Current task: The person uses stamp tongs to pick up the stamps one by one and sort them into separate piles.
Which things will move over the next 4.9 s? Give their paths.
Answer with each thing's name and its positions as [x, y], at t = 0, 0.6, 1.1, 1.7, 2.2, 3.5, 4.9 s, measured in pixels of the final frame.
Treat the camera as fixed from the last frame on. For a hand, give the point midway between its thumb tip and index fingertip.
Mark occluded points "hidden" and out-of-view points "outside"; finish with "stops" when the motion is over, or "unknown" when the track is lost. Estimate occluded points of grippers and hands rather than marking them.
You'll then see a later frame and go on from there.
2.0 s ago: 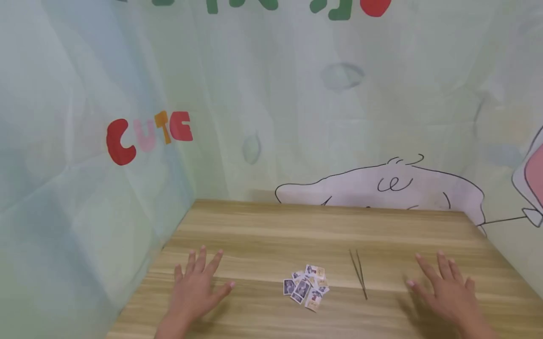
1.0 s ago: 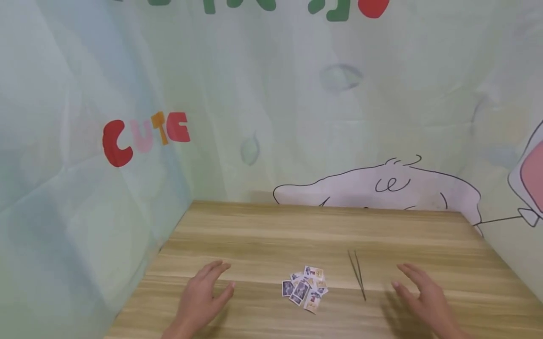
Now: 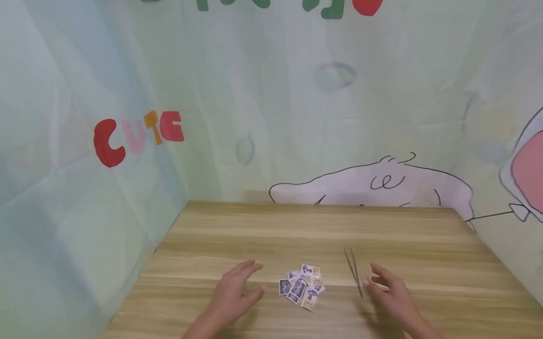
left hand: [254, 275] [271, 280] [281, 279] [288, 280] [292, 280] [300, 292] [299, 294]
right hand: [356, 268] [350, 263] [345, 265] stops

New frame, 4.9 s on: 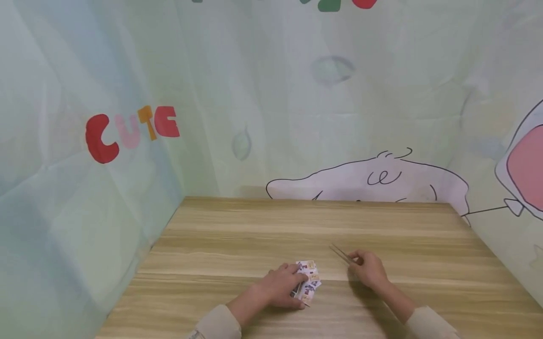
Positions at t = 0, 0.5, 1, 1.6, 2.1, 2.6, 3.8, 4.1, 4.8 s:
metal stamp tongs: [347, 258] [347, 259] [346, 265] [350, 265] [348, 267] [339, 266] [331, 267] stops
right hand: [339, 260] [340, 260] [341, 265] [344, 264] [342, 266] [333, 266] [326, 266] stops

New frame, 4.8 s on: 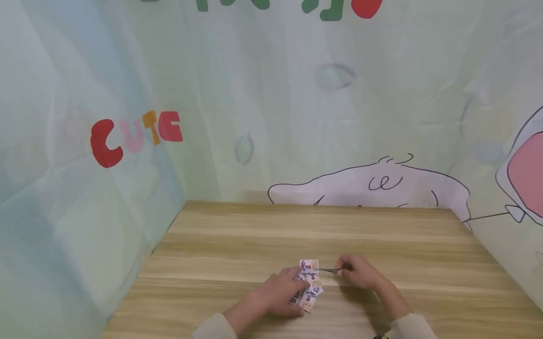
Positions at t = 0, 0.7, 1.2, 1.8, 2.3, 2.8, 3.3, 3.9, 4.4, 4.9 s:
metal stamp tongs: [333, 270] [341, 268] [356, 269] [369, 263] [374, 262] [380, 263] [385, 264] stops
white and orange illustrated stamp: [309, 266] [318, 260] [332, 259] [345, 251] [351, 250] [358, 251] [362, 252] stops
left hand: [297, 294] [292, 285] [284, 289] [280, 299] [282, 307] stops
right hand: [327, 270] [336, 269] [349, 269] [362, 264] [366, 264] [373, 266] [377, 266] stops

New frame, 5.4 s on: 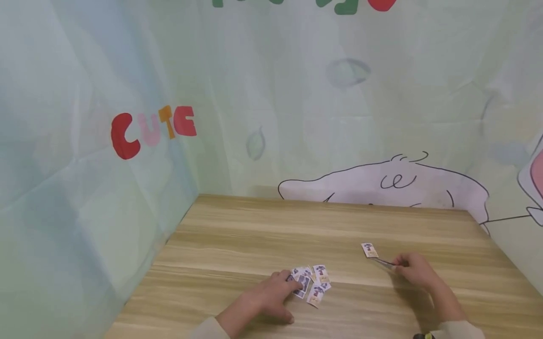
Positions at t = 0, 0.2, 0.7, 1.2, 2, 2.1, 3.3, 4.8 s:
metal stamp tongs: [389, 264] [389, 266] [384, 267] [382, 268] [369, 266] [369, 265] [347, 256] [326, 286]
right hand: [381, 266] [383, 269] [378, 269] [376, 269] [362, 266] [360, 266] [343, 259] [322, 286]

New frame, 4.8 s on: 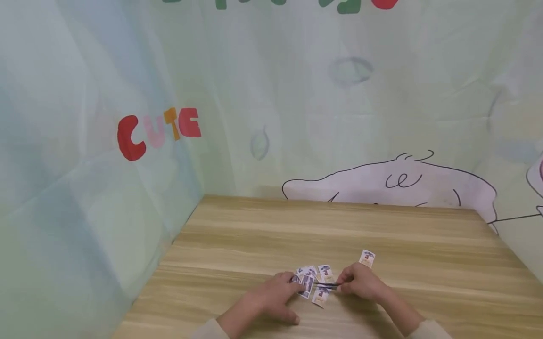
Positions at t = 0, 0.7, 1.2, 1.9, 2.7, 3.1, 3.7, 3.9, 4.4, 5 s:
metal stamp tongs: [331, 285] [329, 280] [329, 284] [333, 278] [334, 271] [334, 269] [333, 260] [331, 258] [322, 252] [315, 249]
dark purple stamp: [308, 283] [308, 283] [308, 283] [310, 276] [312, 266] [313, 263] [313, 253] [311, 251] [303, 246] [297, 242]
right hand: [326, 286] [324, 282] [324, 283] [328, 280] [329, 272] [328, 269] [328, 261] [325, 258] [316, 252] [309, 248]

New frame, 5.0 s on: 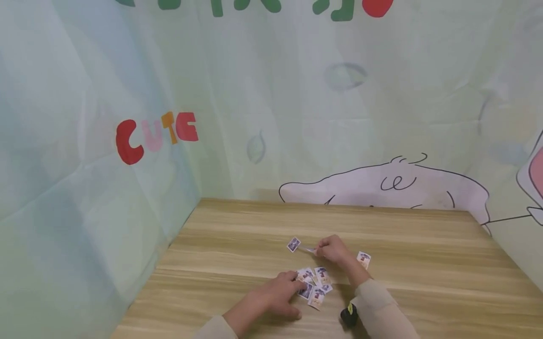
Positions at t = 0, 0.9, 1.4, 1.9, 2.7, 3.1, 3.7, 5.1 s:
metal stamp tongs: [312, 251] [309, 251] [312, 252] [318, 256] [326, 266] [331, 273] [334, 277] [343, 291]
left hand: [294, 299] [294, 299] [294, 299] [294, 299] [295, 298] [294, 298] [294, 302] [302, 314]
right hand: [306, 251] [303, 251] [308, 253] [312, 258] [322, 268] [325, 274] [328, 278] [341, 289]

